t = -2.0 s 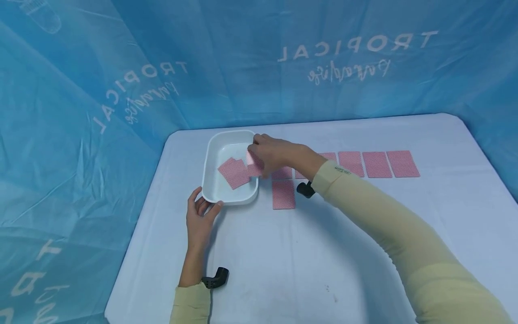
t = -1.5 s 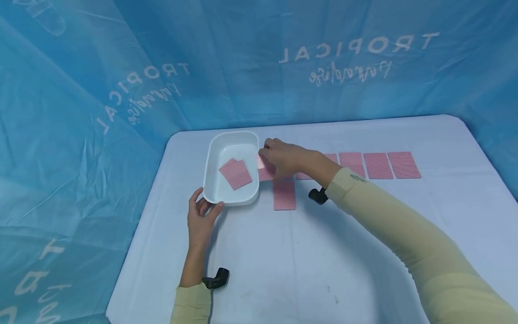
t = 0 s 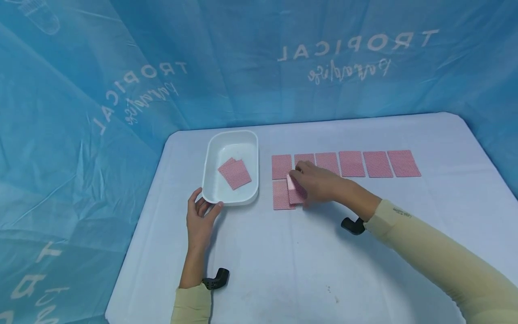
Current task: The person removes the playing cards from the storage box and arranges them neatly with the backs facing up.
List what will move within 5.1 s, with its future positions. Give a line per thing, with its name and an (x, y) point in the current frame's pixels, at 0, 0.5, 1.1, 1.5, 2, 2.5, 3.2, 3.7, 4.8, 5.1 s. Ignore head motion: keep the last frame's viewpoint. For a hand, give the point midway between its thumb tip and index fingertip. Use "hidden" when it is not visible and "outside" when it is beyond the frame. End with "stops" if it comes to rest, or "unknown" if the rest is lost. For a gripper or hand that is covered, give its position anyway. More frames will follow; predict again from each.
red-backed playing card: (297, 190) (307, 194) stops
right hand: (297, 191) (306, 195) (306, 195) (300, 183) (282, 165) (262, 159) (243, 166) (240, 172) (238, 178) (239, 179)

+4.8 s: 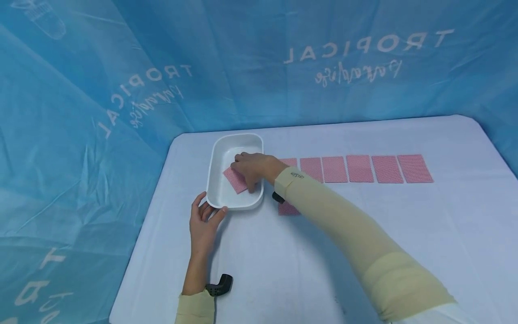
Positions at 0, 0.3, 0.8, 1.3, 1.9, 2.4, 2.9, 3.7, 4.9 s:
red-backed playing card: (241, 178) (241, 180) (240, 180) (241, 176) (241, 168) (244, 161) (253, 160) (270, 166) (300, 175)
right hand: (243, 181) (244, 182) (241, 181) (242, 178) (243, 171) (245, 164) (255, 162) (272, 168) (303, 177)

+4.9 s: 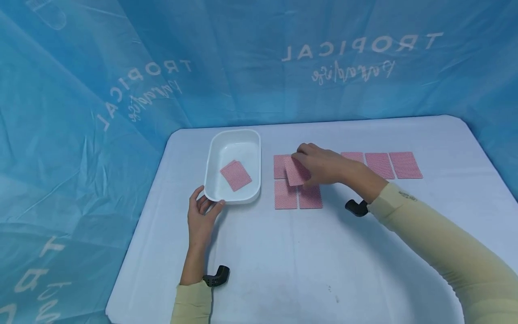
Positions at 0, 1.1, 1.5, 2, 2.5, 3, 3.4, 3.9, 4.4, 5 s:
red-backed playing card: (296, 170) (321, 181) (330, 187) (335, 191) stops
right hand: (299, 173) (323, 184) (332, 190) (337, 193) (337, 194) (327, 185) (310, 175) (287, 165) (266, 167) (243, 173)

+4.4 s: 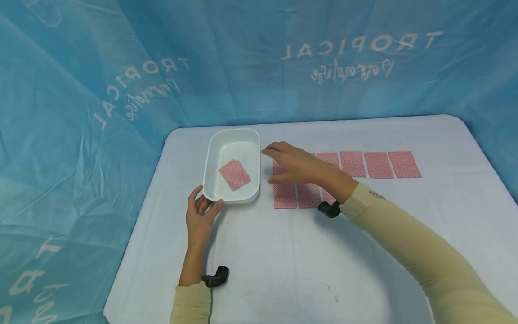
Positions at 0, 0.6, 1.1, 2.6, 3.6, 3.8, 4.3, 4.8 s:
right hand: (266, 167) (242, 173) (238, 176) (236, 178) (234, 177) (234, 176) (233, 174) (232, 170)

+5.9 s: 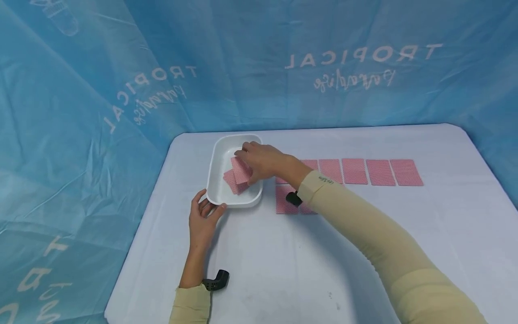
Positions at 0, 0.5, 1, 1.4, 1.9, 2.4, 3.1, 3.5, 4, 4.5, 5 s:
red-backed playing card: (242, 169) (250, 166) (258, 164) (269, 164) (279, 165) (291, 169) (303, 171) (308, 173) (319, 172) (328, 176) (338, 181)
right hand: (243, 170) (251, 166) (260, 165) (271, 165) (280, 168) (293, 170) (304, 172) (308, 174) (319, 174) (328, 177) (341, 182)

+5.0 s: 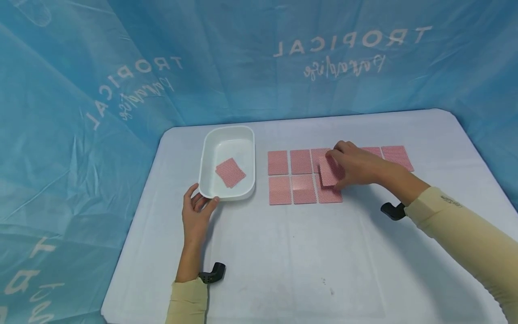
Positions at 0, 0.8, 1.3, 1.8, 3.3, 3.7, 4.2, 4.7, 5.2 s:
red-backed playing card: (330, 171) (345, 180) (351, 183) (352, 185) (353, 189) (353, 189) (353, 189) (353, 189) hidden
right hand: (333, 172) (346, 182) (352, 186) (353, 189) (330, 171) (322, 170) (310, 169) (296, 166) (279, 166)

